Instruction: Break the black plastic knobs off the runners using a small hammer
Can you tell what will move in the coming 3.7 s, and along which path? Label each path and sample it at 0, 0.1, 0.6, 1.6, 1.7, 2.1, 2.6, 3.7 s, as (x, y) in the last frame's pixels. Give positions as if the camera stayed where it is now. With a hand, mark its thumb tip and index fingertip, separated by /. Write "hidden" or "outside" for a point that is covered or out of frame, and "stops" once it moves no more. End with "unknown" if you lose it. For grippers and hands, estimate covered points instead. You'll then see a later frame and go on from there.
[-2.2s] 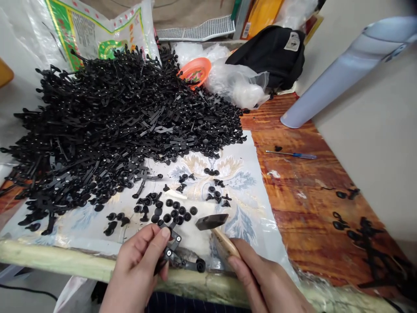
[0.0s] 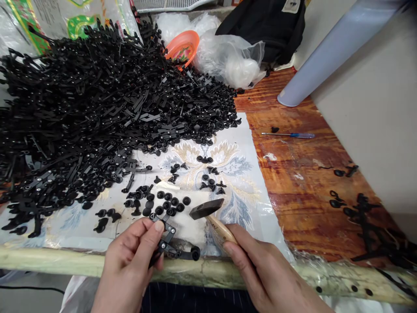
small wooden-handled hammer: (218, 226) (218, 226) (218, 226) (206, 226) (205, 225) (206, 225) (206, 226) (220, 221)
left hand: (169, 223)/(158, 239) (169, 224)/(157, 238) (171, 225)/(159, 234) (170, 222)/(157, 232) (169, 222)/(156, 232) (172, 222)/(160, 233) (173, 224)/(160, 234) (161, 219)/(155, 249)
right hand: (227, 244)/(219, 242) (228, 244)/(219, 242) (227, 245)/(221, 247) (220, 247)/(207, 239) (221, 248)/(207, 240) (221, 245)/(210, 242) (221, 247)/(209, 241) (216, 242)/(195, 206)

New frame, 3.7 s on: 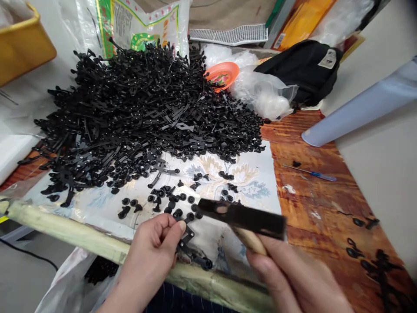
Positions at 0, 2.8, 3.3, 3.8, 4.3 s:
small wooden-handled hammer: (248, 235) hidden (240, 235) (212, 225) (190, 223)
black plastic scissor-link runner: (186, 240) (159, 231) (160, 232) (158, 233) (154, 232)
left hand: (186, 220)/(176, 246) (173, 215)/(167, 244) (173, 217)/(168, 247) (174, 218)/(167, 245) (176, 217)/(164, 238)

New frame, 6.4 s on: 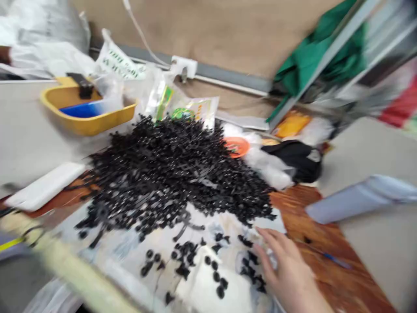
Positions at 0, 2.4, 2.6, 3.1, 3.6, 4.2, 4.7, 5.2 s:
small wooden-handled hammer: hidden (302, 259) (301, 260) (303, 299) (310, 306) (309, 310) outside outside
black plastic scissor-link runner: hidden hidden outside (224, 312) stops
right hand: (262, 243)/(260, 231) (313, 279)/(316, 272) (315, 281)/(312, 279) outside outside outside outside outside/(278, 301)

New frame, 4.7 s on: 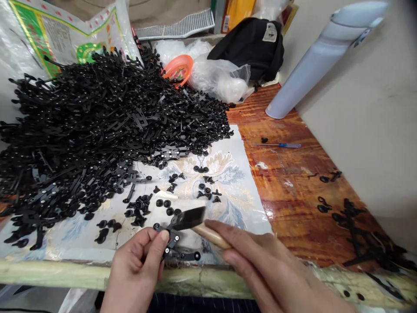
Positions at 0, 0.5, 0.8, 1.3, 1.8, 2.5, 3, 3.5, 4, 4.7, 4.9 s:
small wooden-handled hammer: (205, 230) (192, 231) (187, 234) (201, 201) (192, 212) (227, 203) (227, 206) (224, 206) (223, 208) (220, 214) (220, 214)
black plastic scissor-link runner: (171, 244) (169, 245) (169, 246) (171, 259) (170, 273) (163, 237) (169, 235) stops
left hand: (167, 231)/(161, 259) (165, 230)/(155, 258) (163, 230)/(157, 257) (176, 253)/(163, 276) (153, 289)/(174, 254) (171, 220)/(168, 237) (177, 220)/(172, 232) (177, 221)/(170, 229) (179, 223)/(172, 232) stops
right hand: (233, 250)/(208, 225) (223, 253)/(195, 220) (219, 252)/(191, 219) (187, 235)/(186, 225) (166, 252)/(184, 256) (230, 217)/(238, 239) (232, 221)/(239, 241) (233, 224)/(238, 244) (232, 227)/(233, 246) (230, 237)/(235, 257) (229, 235)/(235, 255)

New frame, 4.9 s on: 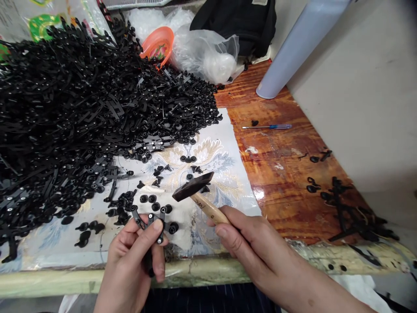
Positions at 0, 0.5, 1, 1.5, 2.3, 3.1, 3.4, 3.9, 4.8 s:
small wooden-handled hammer: (207, 205) (207, 207) (205, 210) (191, 214) (206, 181) (208, 196) (193, 213) (182, 219) (191, 189)
black plastic scissor-link runner: (152, 232) (153, 232) (153, 234) (152, 234) (147, 237) (152, 234) (152, 236) (149, 238) (162, 254)
left hand: (163, 220)/(156, 231) (164, 220)/(157, 231) (165, 221)/(158, 232) (163, 219)/(157, 227) (155, 219)/(152, 230) (163, 219)/(157, 227) (161, 219)/(156, 228) (158, 218)/(156, 233) (176, 247)/(167, 257)
right hand: (215, 227)/(223, 246) (216, 230)/(225, 249) (216, 232)/(223, 251) (213, 234)/(191, 209) (217, 204)/(199, 179) (220, 216)/(201, 190) (221, 239)/(191, 204) (212, 232)/(185, 204) (174, 228)/(181, 215)

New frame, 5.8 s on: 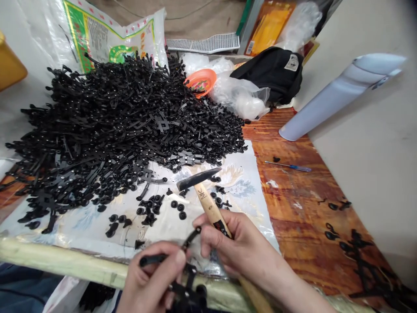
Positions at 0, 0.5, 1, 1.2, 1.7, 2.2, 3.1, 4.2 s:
small wooden-handled hammer: (214, 214) (209, 213) (209, 212) (209, 212) (207, 221) (207, 219) (213, 222) (214, 221)
black plastic scissor-link runner: (183, 283) (170, 251) (170, 252) (172, 251) (171, 253) (168, 254) (166, 255) (173, 253)
left hand: (177, 241)/(176, 256) (172, 224)/(170, 235) (173, 229)/(169, 233) (174, 229)/(169, 232) (174, 227)/(166, 243) (174, 225)/(167, 242) (167, 228)/(163, 233) (176, 230)/(168, 235)
right hand: (195, 228)/(197, 231) (206, 231)/(205, 233) (206, 231)/(207, 233) (206, 231)/(206, 233) (229, 246)/(208, 207) (233, 248)/(212, 209) (227, 241)/(211, 214) (228, 240)/(209, 212)

